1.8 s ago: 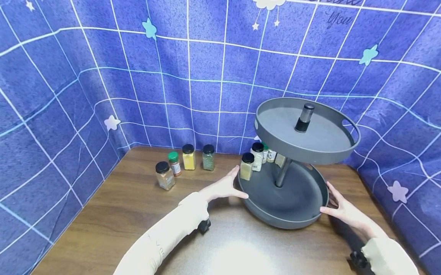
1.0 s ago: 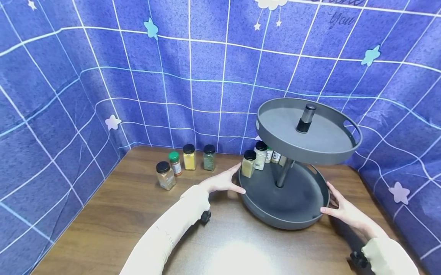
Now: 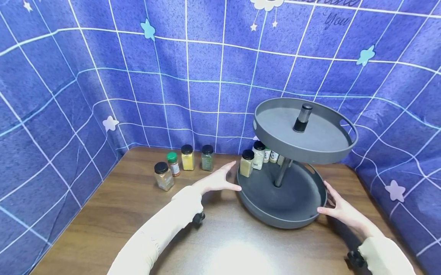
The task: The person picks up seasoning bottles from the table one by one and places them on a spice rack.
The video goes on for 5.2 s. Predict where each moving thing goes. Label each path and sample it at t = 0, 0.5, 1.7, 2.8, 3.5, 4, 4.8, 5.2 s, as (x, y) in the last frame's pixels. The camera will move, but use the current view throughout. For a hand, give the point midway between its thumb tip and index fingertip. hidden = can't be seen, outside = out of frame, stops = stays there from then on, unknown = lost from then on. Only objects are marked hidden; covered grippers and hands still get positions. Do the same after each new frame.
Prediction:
black-lidded jar of brown seasoning: (164, 176) (164, 176) (164, 176) (164, 176) (166, 176) (166, 175) (169, 175) (178, 171)
left hand: (233, 174) (230, 171) (199, 162) (162, 164) (159, 171) (159, 172) (163, 169) (171, 166)

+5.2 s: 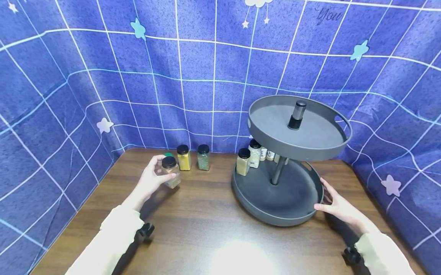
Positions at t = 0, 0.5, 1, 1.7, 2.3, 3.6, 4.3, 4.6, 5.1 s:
black-lidded jar of brown seasoning: (172, 173) (180, 167) (193, 160) (210, 154) (228, 154) (240, 163) (242, 164) (243, 166) (243, 171)
left hand: (167, 167) (177, 161) (189, 154) (208, 147) (225, 148) (237, 157) (240, 158) (241, 160) (240, 167)

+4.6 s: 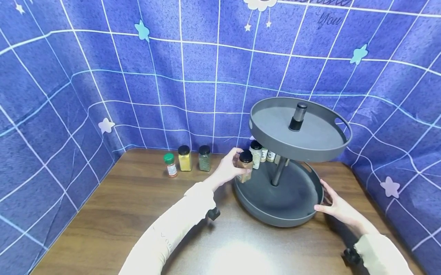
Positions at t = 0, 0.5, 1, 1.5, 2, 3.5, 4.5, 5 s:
left hand: (242, 161) (241, 167) (241, 169) (239, 164) (230, 160) (174, 151) (163, 156) (165, 158)

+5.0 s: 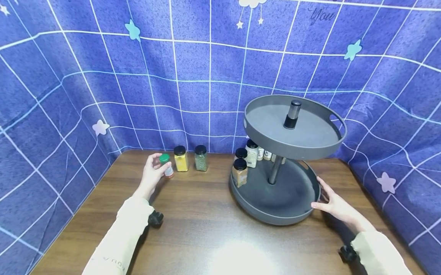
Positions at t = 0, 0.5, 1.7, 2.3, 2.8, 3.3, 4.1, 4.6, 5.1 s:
small green-capped bottle with orange seasoning: (167, 165) (166, 165) (169, 165) (177, 159) (184, 155) (195, 155) (219, 159) (233, 168) (242, 175)
left hand: (161, 159) (161, 160) (165, 158) (174, 153) (181, 148) (192, 147) (217, 152) (232, 160) (240, 168)

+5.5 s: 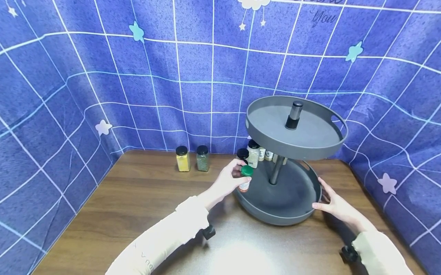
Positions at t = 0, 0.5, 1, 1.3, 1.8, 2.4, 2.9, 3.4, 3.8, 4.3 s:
left hand: (244, 172) (241, 179) (240, 180) (238, 181) (233, 182) (232, 190) (234, 195) (236, 197) unknown

